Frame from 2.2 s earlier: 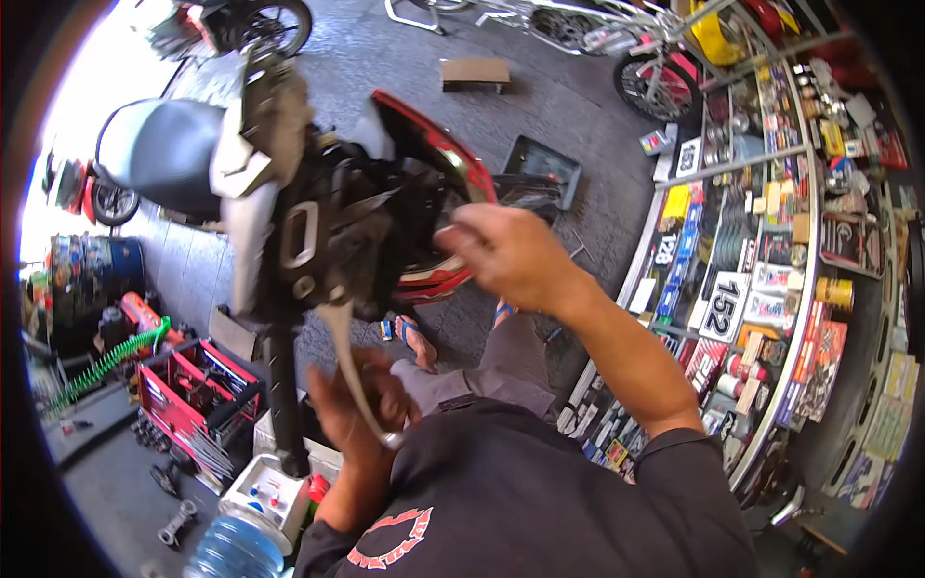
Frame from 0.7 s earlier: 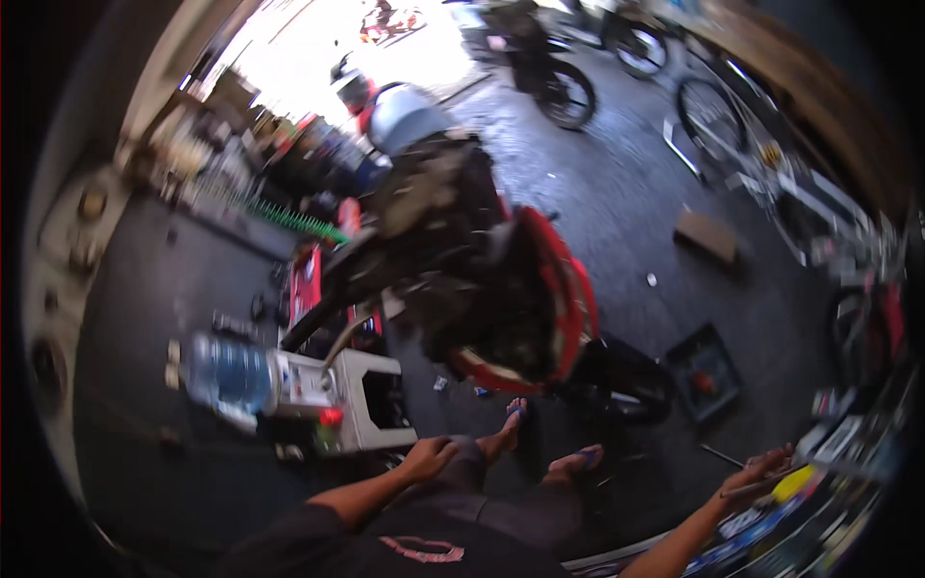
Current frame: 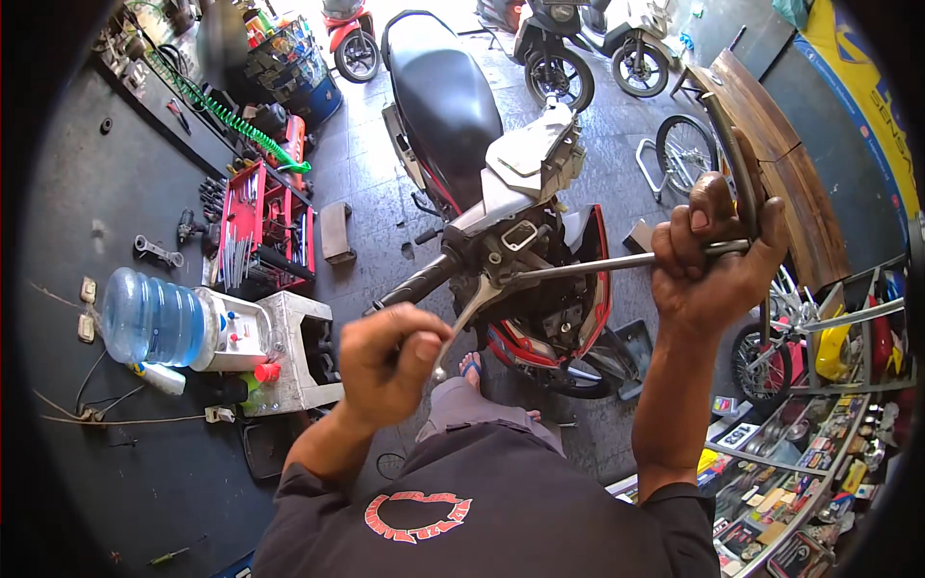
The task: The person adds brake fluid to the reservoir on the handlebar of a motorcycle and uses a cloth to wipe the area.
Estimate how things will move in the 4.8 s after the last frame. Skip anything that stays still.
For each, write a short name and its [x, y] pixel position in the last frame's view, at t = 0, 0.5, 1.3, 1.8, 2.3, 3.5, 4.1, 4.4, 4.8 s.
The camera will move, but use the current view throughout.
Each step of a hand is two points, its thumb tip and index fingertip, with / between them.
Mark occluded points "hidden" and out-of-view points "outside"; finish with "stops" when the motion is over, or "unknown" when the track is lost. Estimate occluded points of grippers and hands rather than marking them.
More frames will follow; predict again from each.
metal T-handle socket wrench: [665, 259] [661, 153] [691, 219] [696, 227] [703, 213] [647, 246] [726, 334] [637, 420] [561, 412]
left hand: [435, 338]/[445, 335] [667, 183]/[632, 192] [708, 236]/[653, 234] [697, 241]/[652, 236] [703, 243]/[653, 240] [615, 273]/[591, 254] [457, 177]/[475, 190] [471, 307]/[467, 305] [490, 363]/[489, 353]
right hand: [789, 201]/[715, 177] [712, 182]/[728, 166] [812, 164]/[773, 198] [872, 168]/[827, 191] [784, 193]/[766, 230] [681, 181]/[679, 136] [815, 239]/[853, 189] [675, 369]/[721, 336] [558, 418]/[634, 403]

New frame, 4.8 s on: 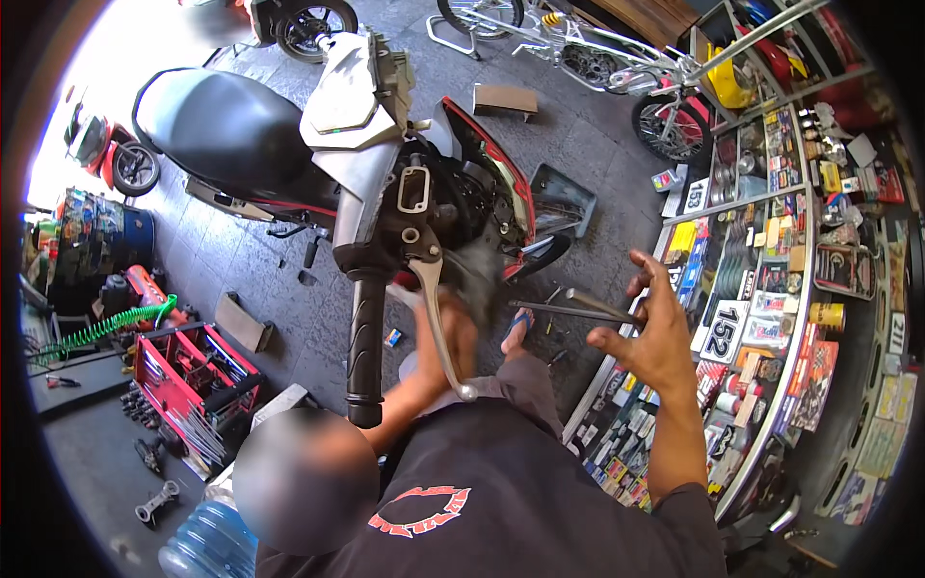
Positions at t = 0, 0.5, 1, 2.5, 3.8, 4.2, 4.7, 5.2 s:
metal T-handle socket wrench: [575, 311] [606, 377] [660, 360] hidden [528, 404] [498, 369] [511, 334] [511, 325]
dirty grey cloth: [474, 280] [589, 374] [589, 374] [525, 369] [484, 357] [534, 364] [524, 358] [513, 345]
left hand: [477, 325]/[466, 317] [629, 387]/[613, 376] [670, 371]/[660, 372] [515, 361]/[509, 362] [539, 420]/[533, 430] [513, 350]/[510, 354] [521, 331]/[511, 328] [513, 332]/[514, 342]
right hand: [593, 328]/[638, 255] [698, 379]/[678, 337] [659, 377]/[631, 361] [519, 393]/[523, 377] [493, 380]/[485, 383] [530, 371]/[525, 378] [521, 357]/[524, 362] [519, 342]/[518, 341]

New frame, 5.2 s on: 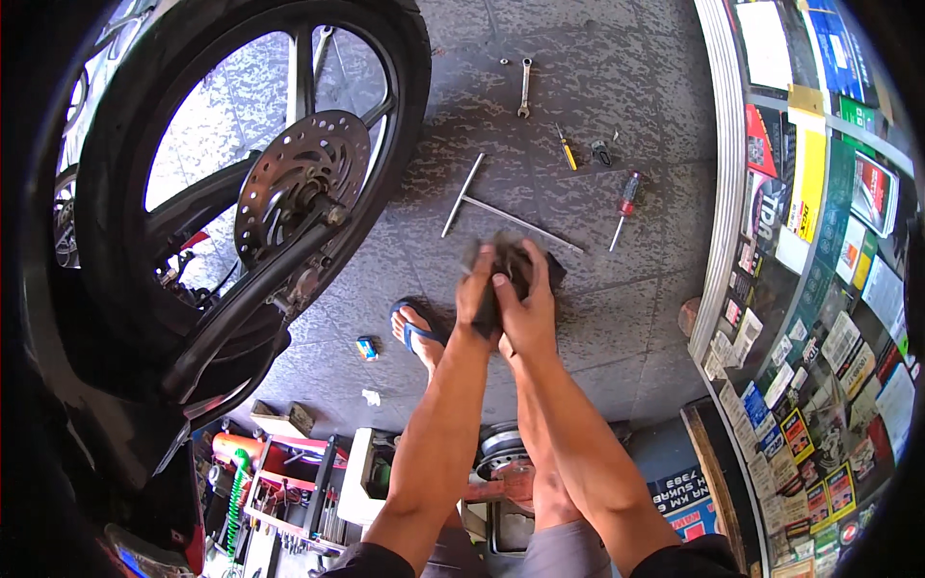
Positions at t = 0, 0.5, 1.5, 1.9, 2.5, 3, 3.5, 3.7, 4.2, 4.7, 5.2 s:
dirty grey cloth: [510, 270] [477, 285] [481, 276] [492, 273] [551, 276] [541, 253] stops
small silver combination wrench: [525, 87] [525, 87] [522, 77] [517, 90] [625, 298] hidden hidden hidden hidden hidden hidden
left hand: [492, 247]/[512, 254] [454, 262]/[450, 282] [459, 260]/[461, 263] [464, 249]/[469, 250] [523, 260]/[482, 261] outside [239, 566]/[276, 569] [252, 563]/[284, 569] [224, 574]/outside [227, 553]/[271, 557] [205, 575]/outside
right hand: [514, 269]/[518, 249] [492, 189]/[502, 187] [526, 71]/[544, 74] [518, 94]/[529, 89] [597, 274]/[599, 278] outside unknown

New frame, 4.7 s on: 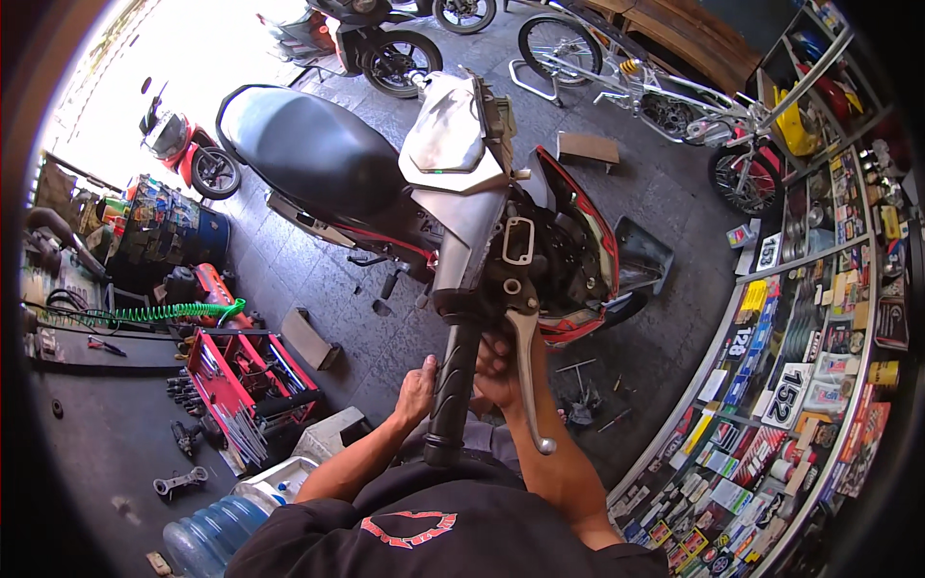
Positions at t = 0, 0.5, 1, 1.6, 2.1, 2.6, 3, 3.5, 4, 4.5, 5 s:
small silver combination wrench: hidden hidden hidden hidden hidden [559, 339] [555, 352] [556, 351] [556, 350] [556, 333] [558, 383]
left hand: [429, 357]/[437, 390] [446, 346]/[461, 381] [473, 374]/[480, 370] [487, 376]/[491, 375] [503, 362]/[511, 383] [515, 330]/[541, 325] [510, 316]/[538, 317] [501, 320]/[528, 346] [521, 341]/[528, 337] [502, 331]/[519, 327] [500, 323]/[520, 322]
right hand: [527, 301]/[505, 318] [527, 304]/[503, 321] [530, 308]/[503, 316] [523, 308]/[504, 321] [511, 345]/[500, 343] [554, 343]/[545, 331] [543, 341]/[533, 334] [529, 351]/[520, 341] [547, 357]/[548, 333] [542, 338]/[550, 332] [539, 337]/[547, 326]

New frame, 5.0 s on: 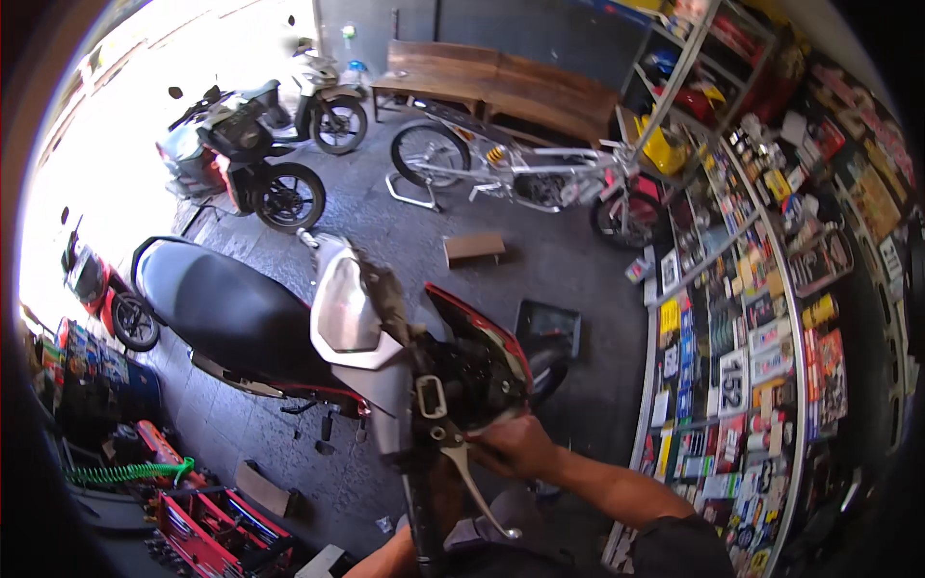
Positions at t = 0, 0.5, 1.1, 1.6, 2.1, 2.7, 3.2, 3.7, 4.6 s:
dirty grey cloth: [546, 482] [546, 482] [544, 477] [518, 519] [437, 488] [456, 492] [491, 477] [483, 494] [406, 487]
small silver combination wrench: [512, 474] [525, 496] [550, 409] hidden hidden hidden hidden hidden hidden
left hand: [439, 451]/[455, 444] [461, 521]/[461, 527] [489, 545]/[483, 554] [505, 510]/[502, 512] [412, 488]/[429, 488] [439, 478]/[456, 480] [468, 470]/[491, 473] [472, 472]/[493, 478] [440, 503]/[445, 491]
right hand: [475, 453]/[479, 442] [529, 497]/[525, 503] [542, 488]/[555, 483] [529, 517]/[524, 502] [437, 448]/[420, 450] [448, 486]/[444, 489] [486, 484]/[483, 474] [490, 494]/[499, 469] [432, 506]/[436, 476]

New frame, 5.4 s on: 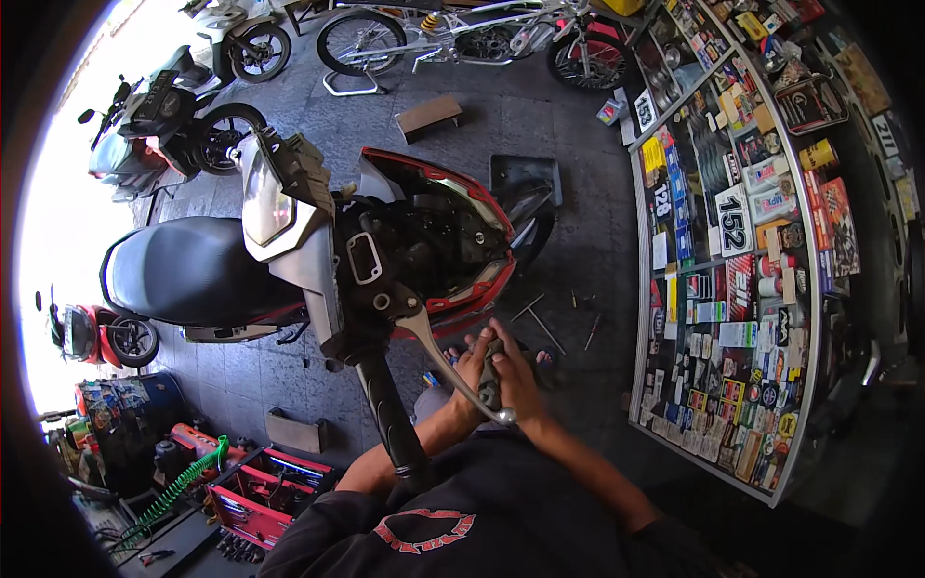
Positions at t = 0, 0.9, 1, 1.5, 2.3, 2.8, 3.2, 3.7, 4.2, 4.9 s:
dirty grey cloth: [491, 376] [494, 243] [488, 255] [499, 222] [469, 270] hidden hidden hidden hidden hidden
left hand: [497, 350]/[497, 333] [402, 385]/[413, 385] [394, 388]/[406, 388] [390, 383]/[398, 382] [401, 369]/[408, 373] [515, 350]/[516, 361] [647, 413]/[638, 414] [605, 405]/[599, 411] [650, 453]/[640, 456] [715, 435]/[709, 435]
right hand: [500, 358]/[497, 321] [489, 258]/[493, 235] [488, 268]/[485, 250] [497, 239]/[494, 218] [455, 301]/[469, 268] [604, 438]/[599, 439] [657, 520]/[655, 518] [799, 475]/[807, 465] [834, 462]/[834, 456] [822, 382]/[818, 380]

